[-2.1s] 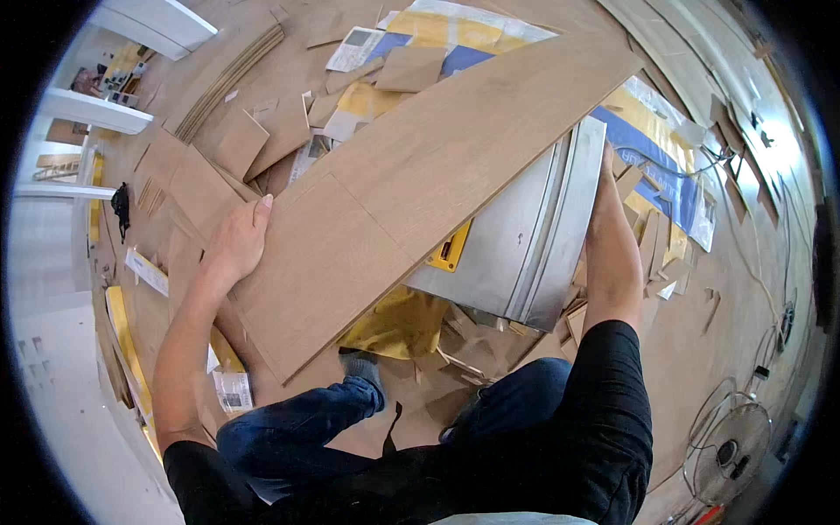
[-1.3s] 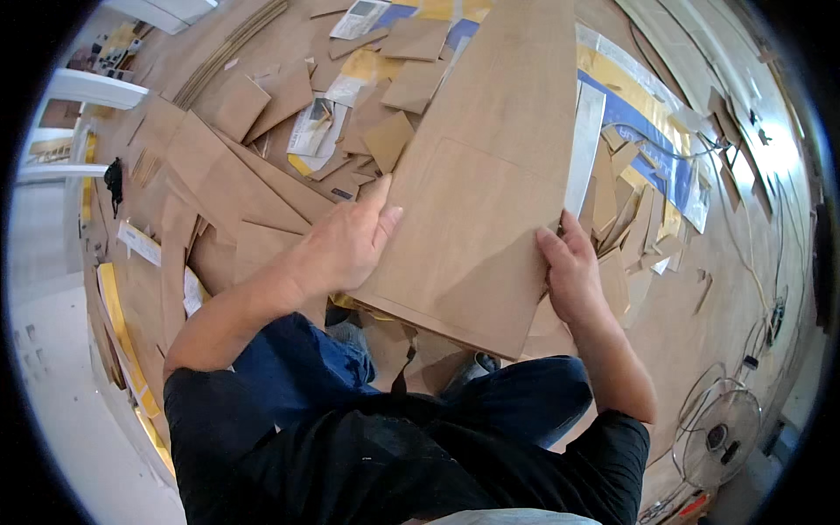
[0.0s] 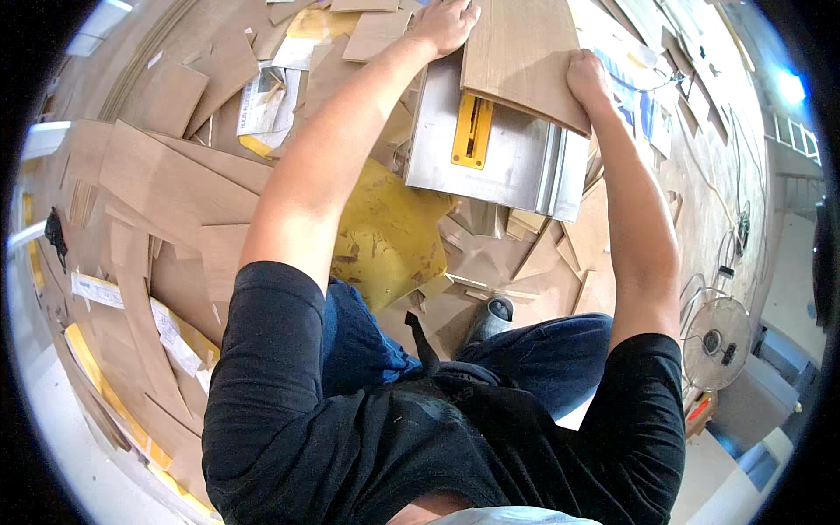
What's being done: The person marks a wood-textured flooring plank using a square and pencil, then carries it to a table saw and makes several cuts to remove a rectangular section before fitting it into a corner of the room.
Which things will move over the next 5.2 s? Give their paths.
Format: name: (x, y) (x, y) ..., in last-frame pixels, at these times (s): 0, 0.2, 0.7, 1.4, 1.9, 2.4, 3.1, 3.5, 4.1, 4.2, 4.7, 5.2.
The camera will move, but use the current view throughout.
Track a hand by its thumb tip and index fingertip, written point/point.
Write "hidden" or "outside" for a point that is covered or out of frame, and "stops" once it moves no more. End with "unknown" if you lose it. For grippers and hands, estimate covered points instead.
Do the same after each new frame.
long wood-textured flooring plank: (522, 33) (523, 47) (519, 71) (526, 84) (519, 87) (512, 83) (512, 75) (517, 72) (513, 66) (514, 65) (513, 60) (515, 52)

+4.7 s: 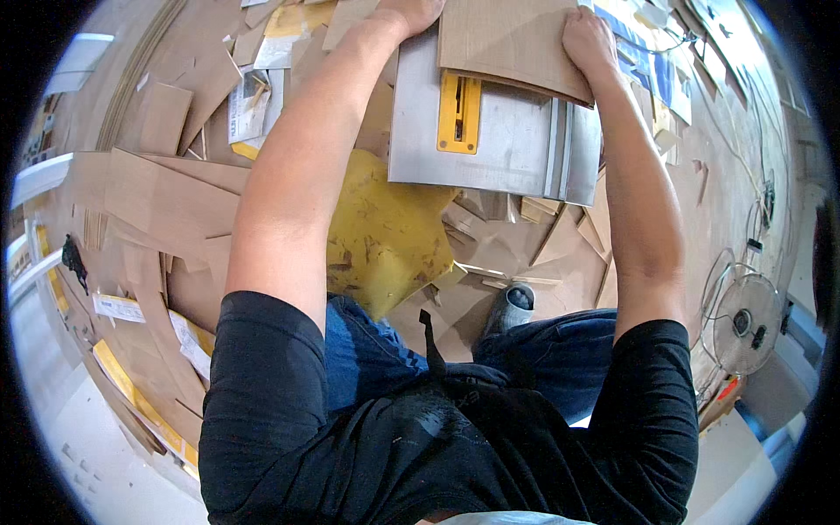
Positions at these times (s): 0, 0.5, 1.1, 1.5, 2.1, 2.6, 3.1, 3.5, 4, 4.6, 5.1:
long wood-textured flooring plank: (505, 26) (506, 16) (555, 10) (604, 116) (506, 114) (663, 26) (665, 46) (626, 39) (618, 37) (617, 40) (624, 45)
left hand: outside outside (562, 321)/(549, 272) (581, 301)/(573, 275) (384, 382)/(367, 278) outside outside outside outside outside outside
right hand: (574, 12)/(576, 15) (575, 11)/(578, 14) (616, 60)/(615, 63) (674, 165)/(660, 160) (606, 5)/(595, 3) (755, 115)/(744, 102) (727, 113)/(719, 103) (704, 111)/(696, 101) (707, 117)/(699, 103) stops

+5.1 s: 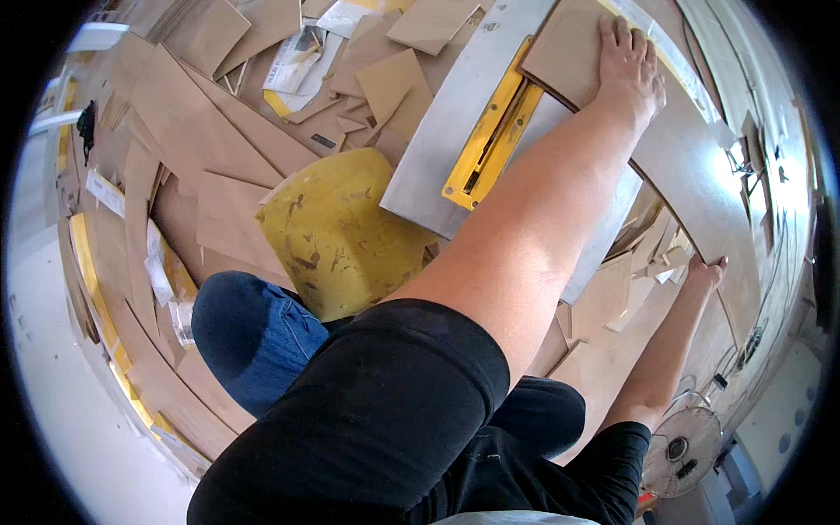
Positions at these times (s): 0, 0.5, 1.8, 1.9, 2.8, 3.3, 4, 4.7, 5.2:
long wood-textured flooring plank: (682, 155) (686, 160) (683, 174) (684, 175) (673, 184) (675, 192) (668, 200) (663, 202) (662, 220)
left hand: (655, 72)/(647, 34) (661, 78)/(651, 39) (662, 88)/(654, 46) (667, 94)/(660, 52) (661, 102)/(651, 64) unknown
right hand: (724, 255)/(723, 241) (727, 260)/(725, 246) (726, 268)/(724, 256) (728, 276)/(725, 263) (721, 280)/(721, 267) (718, 286)/(717, 273) (709, 288)/(709, 275) (706, 297)/(704, 285) (703, 306)/(701, 294)

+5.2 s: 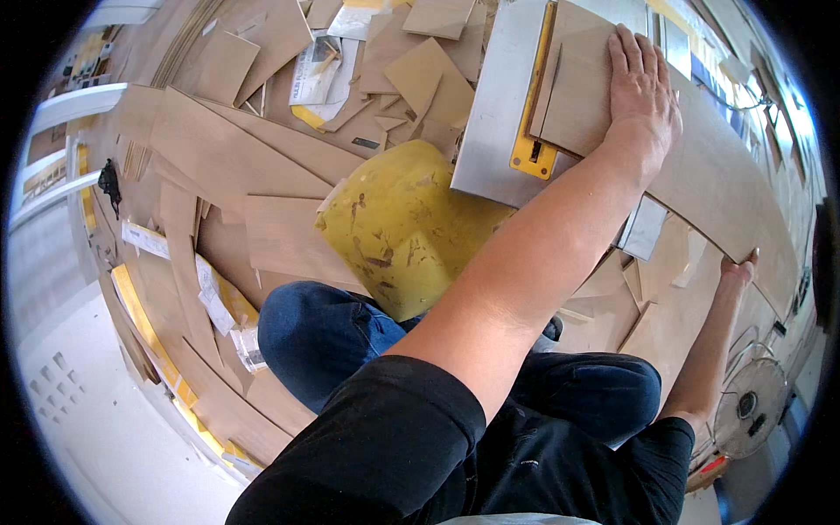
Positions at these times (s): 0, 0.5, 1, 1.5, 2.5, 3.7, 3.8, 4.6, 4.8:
long wood-textured flooring plank: (703, 163) (702, 171) (699, 175) (700, 179) (695, 174) (679, 140) (675, 131) (652, 143) (633, 100)
left hand: (673, 88)/(654, 41) (670, 98)/(653, 50) (672, 108)/(655, 59) (668, 109)/(651, 62) unknown
right hand: (755, 246)/(751, 234) (753, 253)/(749, 241) (750, 258)/(747, 245) (748, 257)/(744, 244) (748, 257)/(743, 242) (773, 134)/(759, 122) (765, 112)/(750, 103) (706, 220)/(708, 193) (684, 218)/(688, 199)

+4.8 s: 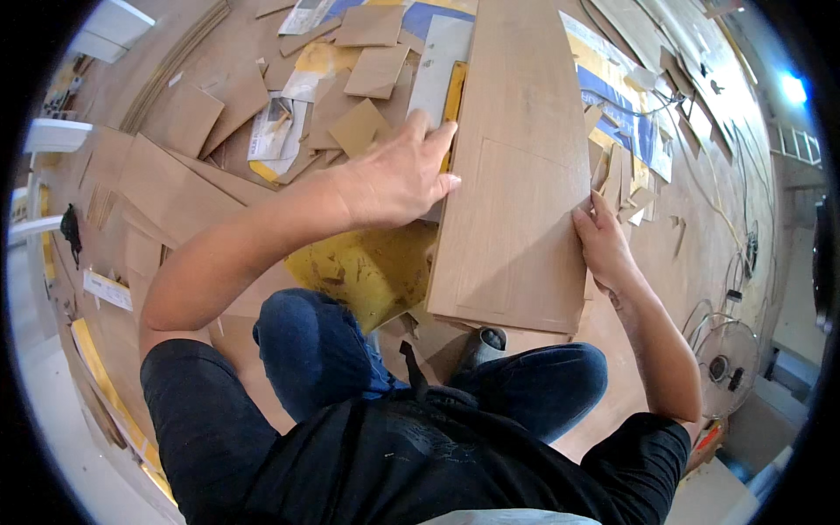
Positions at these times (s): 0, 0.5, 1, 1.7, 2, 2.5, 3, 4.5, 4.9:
long wood-textured flooring plank: (521, 125) (521, 75) (508, 59) (515, 112) (511, 110) (504, 106) (503, 110) stops
left hand: (455, 177)/(437, 125) (409, 25)/(405, 3) (465, 34)/(459, 19) (466, 33)/(461, 16) (465, 37)/(460, 17) (463, 40)/(458, 20) stops
right hand: (580, 205)/(588, 193) (567, 98)/(570, 103) (553, 54)/(564, 68) (561, 76)/(567, 77) (563, 79)/(567, 82) (559, 81)/(563, 84) (559, 86)/(563, 89) stops

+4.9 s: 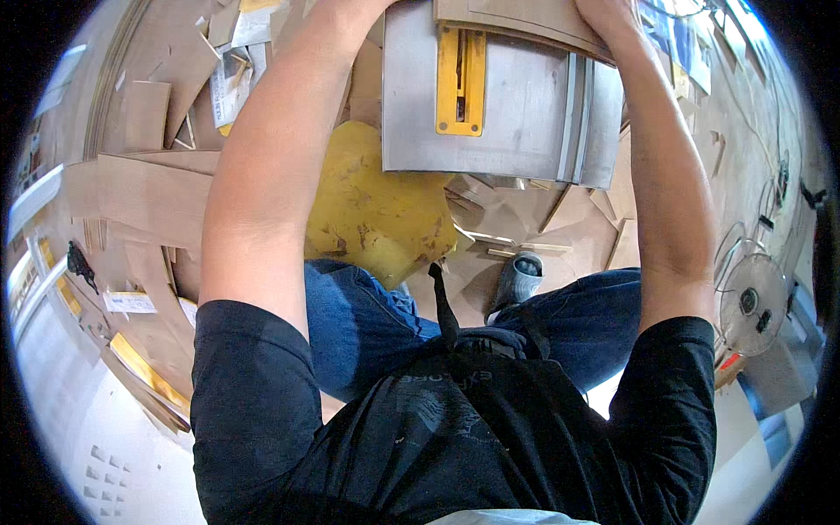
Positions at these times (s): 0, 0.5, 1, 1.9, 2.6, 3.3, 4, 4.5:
long wood-textured flooring plank: (512, 12) outside outside outside outside outside stops
right hand: outside outside outside/(569, 1) outside outside outside stops

